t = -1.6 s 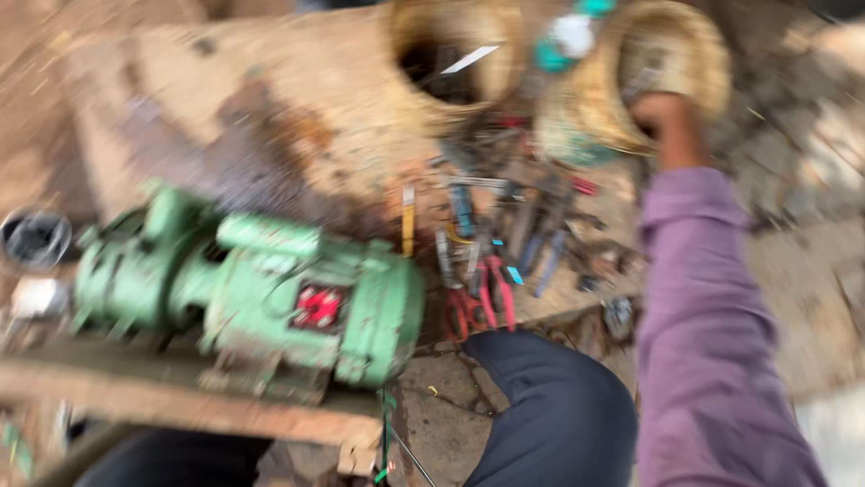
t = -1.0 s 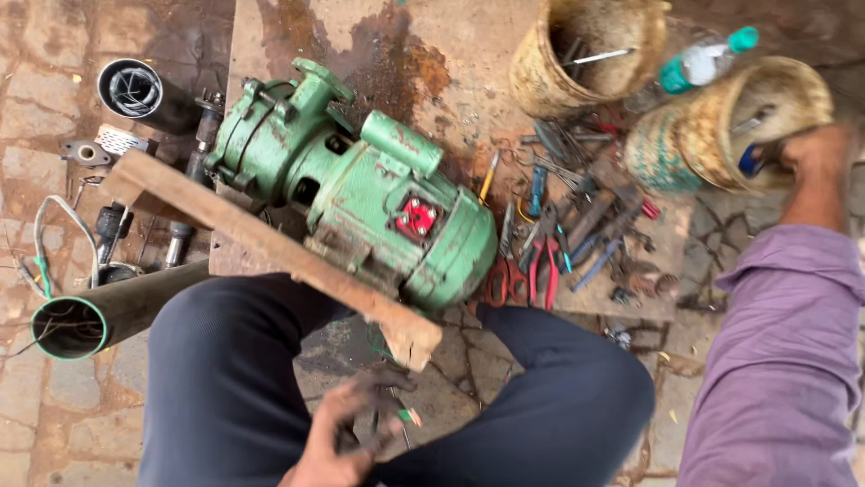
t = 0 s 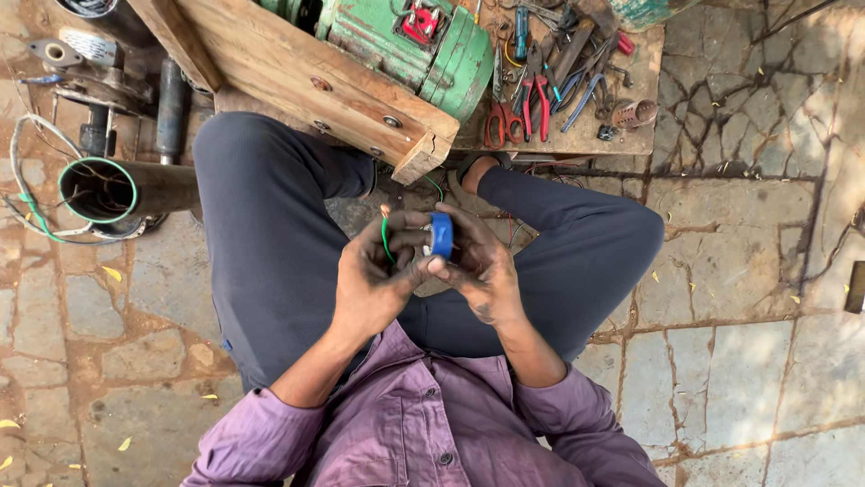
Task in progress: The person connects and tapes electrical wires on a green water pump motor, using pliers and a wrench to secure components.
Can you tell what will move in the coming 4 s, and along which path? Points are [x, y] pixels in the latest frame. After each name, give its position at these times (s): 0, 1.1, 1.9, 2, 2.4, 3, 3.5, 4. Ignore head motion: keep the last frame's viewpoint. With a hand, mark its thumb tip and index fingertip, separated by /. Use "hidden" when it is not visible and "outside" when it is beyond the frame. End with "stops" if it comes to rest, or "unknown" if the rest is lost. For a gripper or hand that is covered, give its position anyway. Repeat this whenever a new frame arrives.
blue electrical tape roll: [441, 237] [430, 239] [433, 248] [432, 237] [436, 224] [448, 256] [444, 238] [434, 227]
thin green wire: [385, 238] [397, 256] [405, 238] [405, 238] [402, 246] [400, 230] stops
left hand: [438, 260]/[422, 222] [426, 261]/[402, 237] [417, 252]/[412, 241] [400, 247]/[408, 223] [424, 238]/[424, 212] [425, 247]/[433, 230] [427, 246]/[424, 234] [430, 260]/[431, 250]
right hand: [430, 272]/[442, 205] [451, 248]/[457, 236] [459, 248]/[452, 248] [454, 241]/[451, 241] [443, 243]/[444, 235] [463, 287]/[448, 252] [443, 258]/[452, 232] [439, 250]/[445, 214]

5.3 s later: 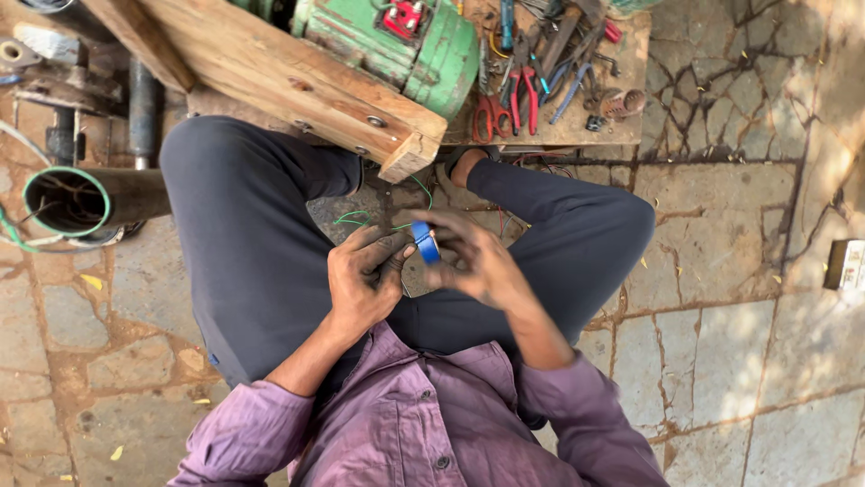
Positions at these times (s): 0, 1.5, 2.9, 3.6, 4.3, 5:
blue electrical tape roll: [424, 242] [420, 236] [551, 288] [550, 196] [550, 126] [550, 126]
left hand: [411, 248]/[410, 236] [403, 240]/[399, 228] [402, 257]/[394, 265] [411, 249]/[410, 244] [413, 247]/[410, 243] [413, 252]/[408, 236]
right hand: [425, 268]/[419, 221] [413, 264]/[412, 214] [492, 282]/[498, 270] [530, 101]/[550, 95] [425, 239]/[420, 231] [415, 246]/[416, 239]

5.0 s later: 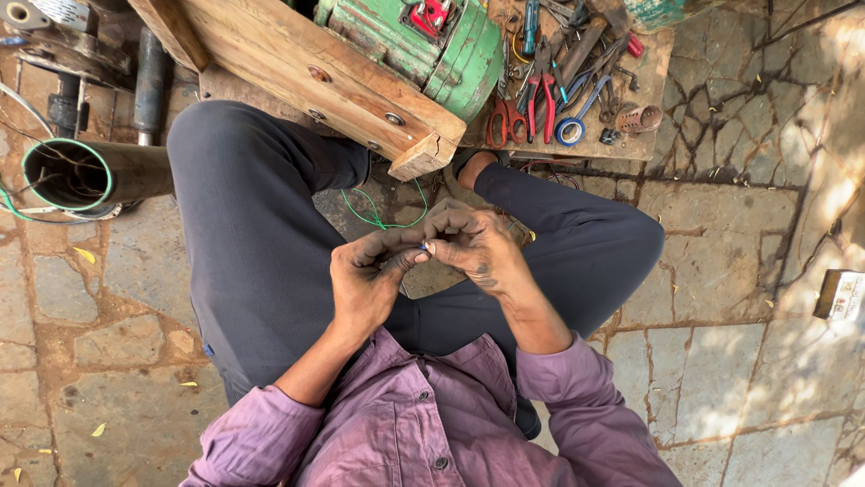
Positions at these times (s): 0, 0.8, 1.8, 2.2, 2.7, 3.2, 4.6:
thin green wire: [387, 226] [404, 183] [369, 151] [368, 151] [377, 104] [398, 8] [364, 121]
left hand: [423, 254]/[419, 237] [412, 131]/[399, 136] [390, 7]/[378, 14] [388, 11]/[375, 9] [391, 12]/[378, 16] [391, 9]/[385, 11] [402, 11]/outside
right hand: [426, 248]/[427, 241] [433, 121]/[438, 118] [413, 17]/[415, 6] [408, 24]/[414, 13] outside [463, 8]/[463, 3] [422, 22]/[431, 18]

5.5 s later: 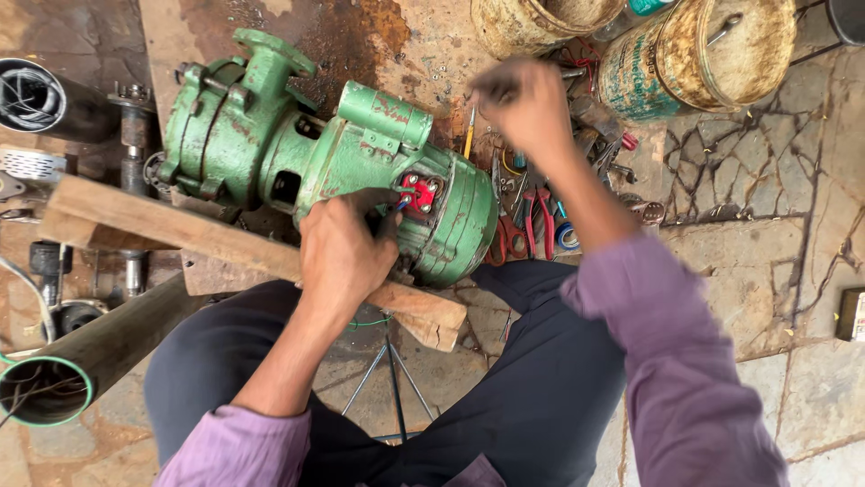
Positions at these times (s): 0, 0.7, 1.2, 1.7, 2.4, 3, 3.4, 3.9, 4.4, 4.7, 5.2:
thin green wire: [368, 322] [364, 320] [358, 347] [362, 335] [363, 332] [362, 332] [363, 321] [367, 312] [377, 318] [375, 336] [370, 355]
small silver wrench: [520, 184] [520, 184] [520, 184] [520, 184] [520, 184] [520, 184] [520, 184] hidden hidden hidden [539, 158]
right hand: [469, 106]/[467, 100] [461, 114]/[468, 100] [420, 215]/[418, 197] [421, 214]/[420, 197] [414, 213]/[423, 200] [417, 236]/[423, 209] [545, 159]/[550, 147] [528, 189]/[532, 174] [526, 184]/[526, 185] [517, 188]/[522, 186] [529, 176]/[549, 175]

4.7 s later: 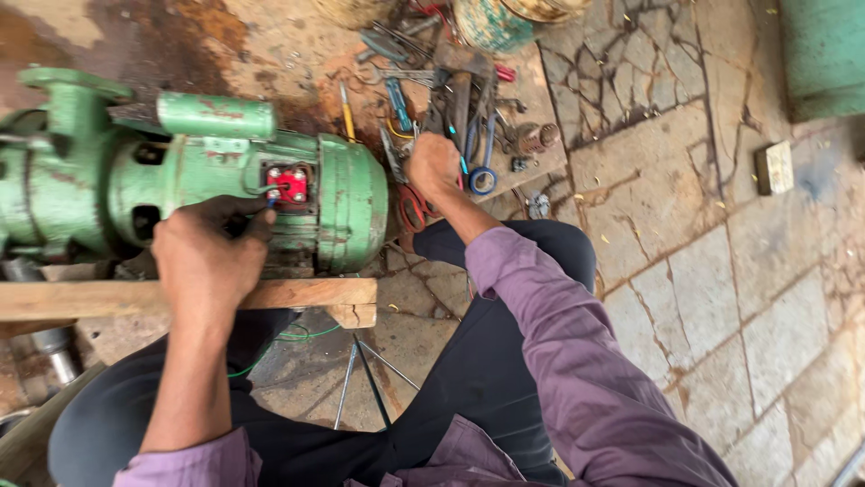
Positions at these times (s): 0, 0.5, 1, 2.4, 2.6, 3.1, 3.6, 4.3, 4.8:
thin green wire: [286, 338] [285, 358] [263, 350] [259, 350] [254, 352] [258, 347] [257, 362] [222, 348] [217, 341]
small silver wrench: hidden [419, 119] [332, 172] [245, 176] [286, 149] [299, 147] [310, 206] [292, 140] [307, 146]
left hand: [265, 213]/[249, 198] [265, 216]/[250, 203] [264, 210]/[259, 199] [270, 222]/[263, 191] [272, 226]/[260, 180] [271, 225]/[259, 178] [270, 222]/[255, 177] [269, 237]/[263, 180] [265, 232]/[255, 185]
right hand: [418, 157]/[423, 153] [419, 141]/[439, 135] [360, 165]/[352, 164] [235, 190]/[244, 166] [262, 120]/[280, 122] [290, 113]/[298, 116] [319, 228]/[334, 214] [250, 106]/[288, 105] [303, 104]/[310, 101]

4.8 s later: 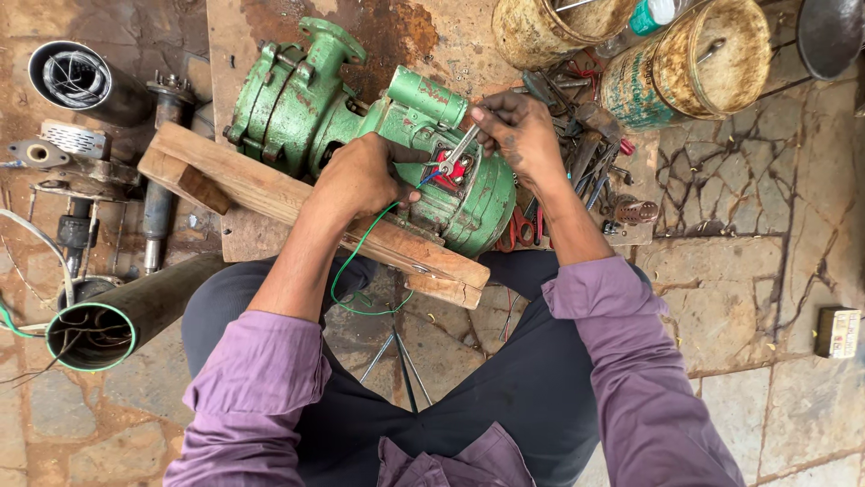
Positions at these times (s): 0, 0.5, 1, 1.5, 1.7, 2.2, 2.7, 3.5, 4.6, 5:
small silver wrench: [461, 146] [453, 136] [448, 197] [440, 139] [428, 133] [470, 145] [459, 197] [488, 145] [462, 159] [438, 198]
right hand: [475, 113]/[478, 113] [454, 103]/[464, 103] [440, 224]/[451, 202] [440, 117]/[447, 110] [428, 138]/[438, 120] [475, 129]/[490, 109] [458, 218]/[463, 195] [506, 120]/[510, 109] [482, 142]/[494, 142] [432, 210]/[445, 202]

